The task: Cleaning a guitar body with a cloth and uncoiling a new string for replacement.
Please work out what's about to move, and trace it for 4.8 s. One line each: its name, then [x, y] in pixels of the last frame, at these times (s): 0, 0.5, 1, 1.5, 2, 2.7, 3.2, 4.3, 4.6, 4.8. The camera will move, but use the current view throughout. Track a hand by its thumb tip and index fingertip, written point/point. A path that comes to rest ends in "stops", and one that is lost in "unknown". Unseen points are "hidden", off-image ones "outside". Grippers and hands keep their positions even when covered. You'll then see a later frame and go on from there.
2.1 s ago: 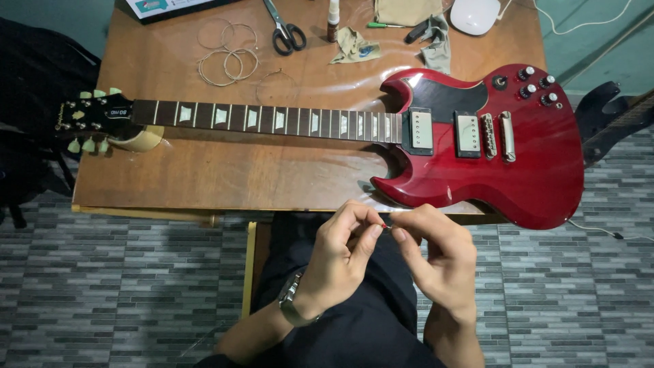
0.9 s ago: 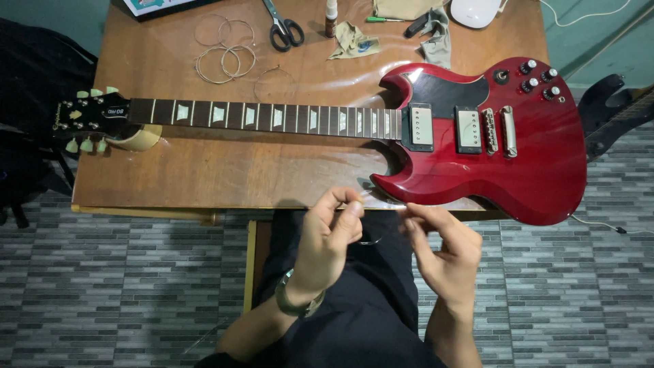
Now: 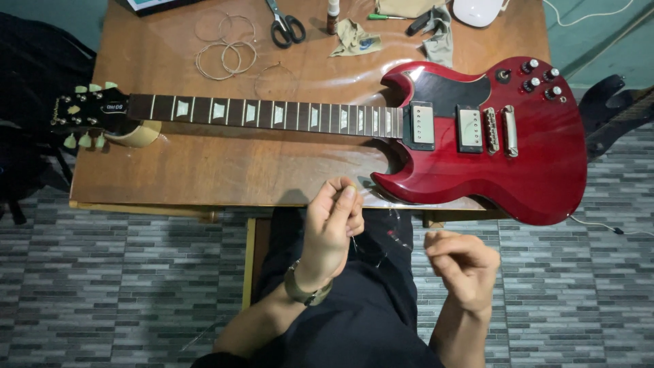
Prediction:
thin metal guitar string: [386, 230] [387, 226] [388, 222] [383, 215] [337, 222] [404, 227] [412, 222] [397, 227] [405, 227] [407, 220]
left hand: [351, 190]/[356, 191] [357, 195]/[359, 198] [357, 205]/[360, 206] [357, 217]/[359, 213] [306, 173]/[314, 179] [365, 200]/[369, 198] [398, 220]/[406, 213] [374, 208]/[376, 209] [399, 220]/[397, 209] [394, 212]/[398, 211]
right hand: [436, 254]/[430, 251] [416, 240]/[412, 233] [412, 248]/[416, 238] [429, 238]/[426, 237] [525, 244]/[553, 240] [421, 215]/[418, 209] [423, 225]/[430, 216] [424, 219]/[428, 217] [426, 221]/[426, 220] [426, 225]/[423, 225]

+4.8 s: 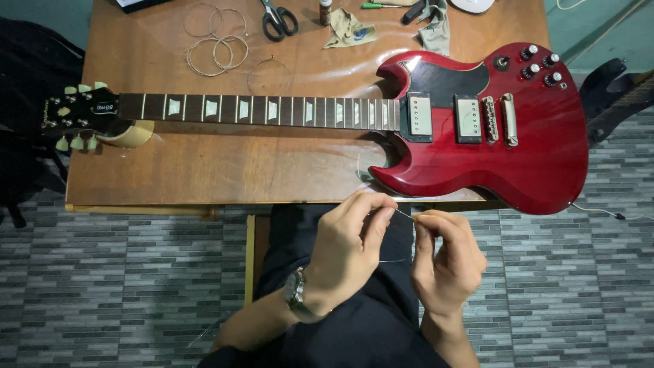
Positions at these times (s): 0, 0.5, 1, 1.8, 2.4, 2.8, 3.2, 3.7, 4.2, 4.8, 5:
thin metal guitar string: [403, 217] [402, 230] [405, 218] [402, 230] [401, 224] [397, 239] [398, 220] [394, 220] [398, 222] [399, 222] [390, 219]
left hand: [389, 209]/[393, 208] [389, 217]/[391, 227] [393, 219]/[396, 221] [388, 224]/[390, 230] [385, 217]/[386, 222] [388, 227]/[390, 236] [384, 211]/[386, 211] [386, 220]/[389, 218] [376, 201]/[387, 196] [390, 225]/[392, 219] [380, 203]/[378, 205]
right hand: [422, 221]/[419, 221] [416, 241]/[418, 238] [418, 217]/[421, 209] [421, 228]/[414, 228] [409, 232]/[412, 230] [415, 241]/[406, 238] [411, 229]/[409, 227] [406, 215]/[401, 215] [437, 209]/[425, 206] [415, 207]/[409, 203] [403, 214]/[398, 211]

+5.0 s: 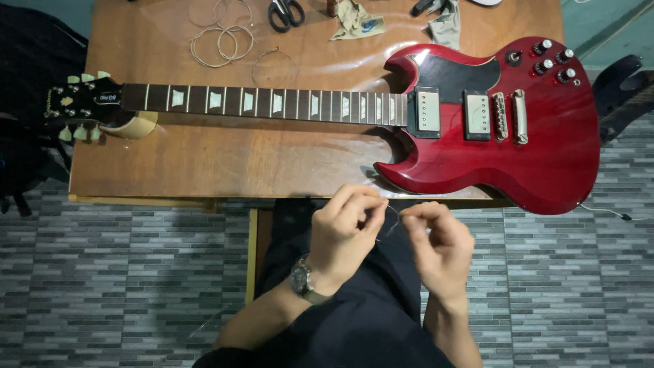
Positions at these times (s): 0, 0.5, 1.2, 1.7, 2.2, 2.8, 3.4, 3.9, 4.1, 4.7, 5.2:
thin metal guitar string: [394, 217] [373, 231] [390, 236] [390, 221] [403, 227] [371, 232] [369, 235] [384, 234] [394, 226] [408, 212] [402, 220]
left hand: [385, 201]/[382, 203] [373, 194]/[349, 205] [375, 234]/[379, 223] [363, 187]/[365, 183] [399, 240]/[399, 233] [368, 196]/[353, 163] [380, 213]/[388, 190] [391, 233]/[400, 183] [397, 236]/[397, 183] [390, 241]/[392, 212] [386, 230]/[384, 211]
right hand: [408, 212]/[402, 209] [390, 229]/[383, 226] [421, 218]/[411, 215] [439, 250]/[428, 248] [419, 205]/[409, 198] [377, 233]/[362, 215] [372, 221]/[366, 214] [405, 224]/[395, 227] [426, 203]/[418, 191] [453, 184]/[450, 171] [437, 212]/[433, 200]

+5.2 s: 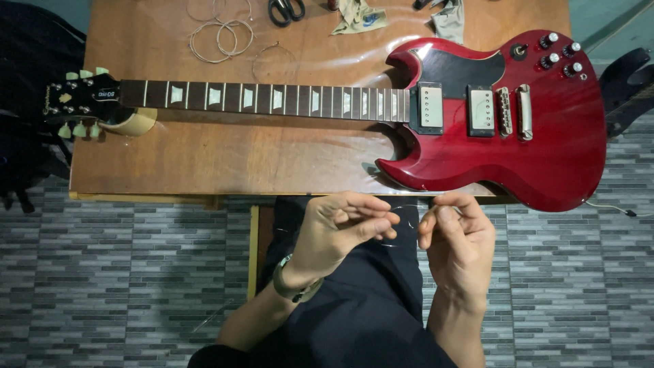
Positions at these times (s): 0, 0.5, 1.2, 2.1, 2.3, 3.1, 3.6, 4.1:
thin metal guitar string: [407, 217] [406, 242] [405, 236] [408, 250] [407, 245] [397, 205] [391, 199] [397, 202]
left hand: [391, 227]/[389, 207] [397, 246]/[397, 234] [389, 240]/[390, 245] [393, 253]/[390, 258] [393, 246]/[390, 254] [381, 211]/[380, 217] [376, 203]/[375, 209] [374, 207]/[374, 216]
right hand: [442, 209]/[438, 197] [407, 248]/[404, 231] [427, 234]/[423, 229] [439, 238]/[441, 233] [428, 233]/[427, 233] [410, 228]/[425, 213] [378, 262]/[375, 264] [398, 230]/[438, 220]

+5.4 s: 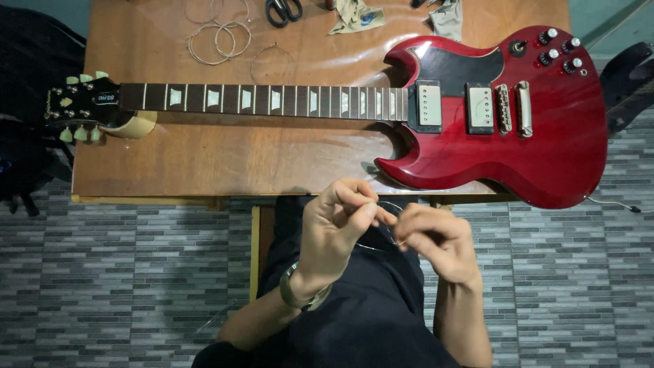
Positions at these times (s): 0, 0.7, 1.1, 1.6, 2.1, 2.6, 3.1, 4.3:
thin metal guitar string: [388, 217] [389, 207] [403, 219] [407, 217] [400, 211] [391, 210] [393, 227] [400, 226]
left hand: [374, 207]/[370, 209] [375, 211]/[368, 217] [386, 221]/[392, 214] [378, 219]/[384, 214] [380, 216]/[384, 212] [372, 211]/[380, 215] [364, 208]/[370, 208] [382, 221]/[386, 215]
right hand: [406, 235]/[398, 233] [386, 216]/[396, 208] [431, 237]/[429, 226] [476, 196]/[472, 187] [420, 195]/[419, 175] [393, 233]/[422, 221] [408, 261]/[407, 261] [419, 284]/[398, 287]

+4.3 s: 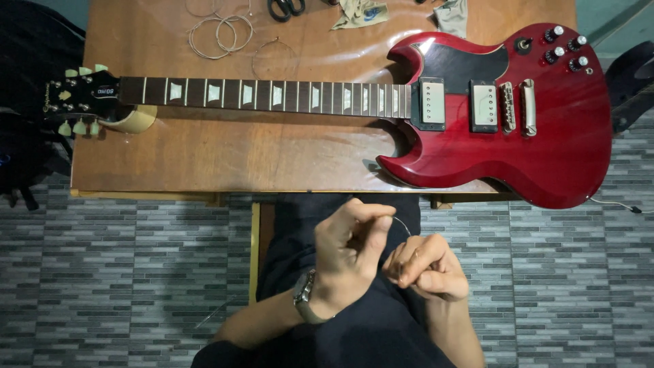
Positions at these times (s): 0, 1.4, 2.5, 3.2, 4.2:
thin metal guitar string: [403, 224] [398, 226] [367, 209] [425, 233] [425, 224]
left hand: [385, 219]/[389, 212] [389, 214]/[382, 232] [203, 152]/[221, 187] [401, 228]/[415, 226] [426, 219]/[426, 216]
right hand: [422, 282]/[401, 286] [413, 230]/[420, 244] [558, 206]/[548, 225] [450, 251]/[437, 234] [422, 234]/[417, 234]

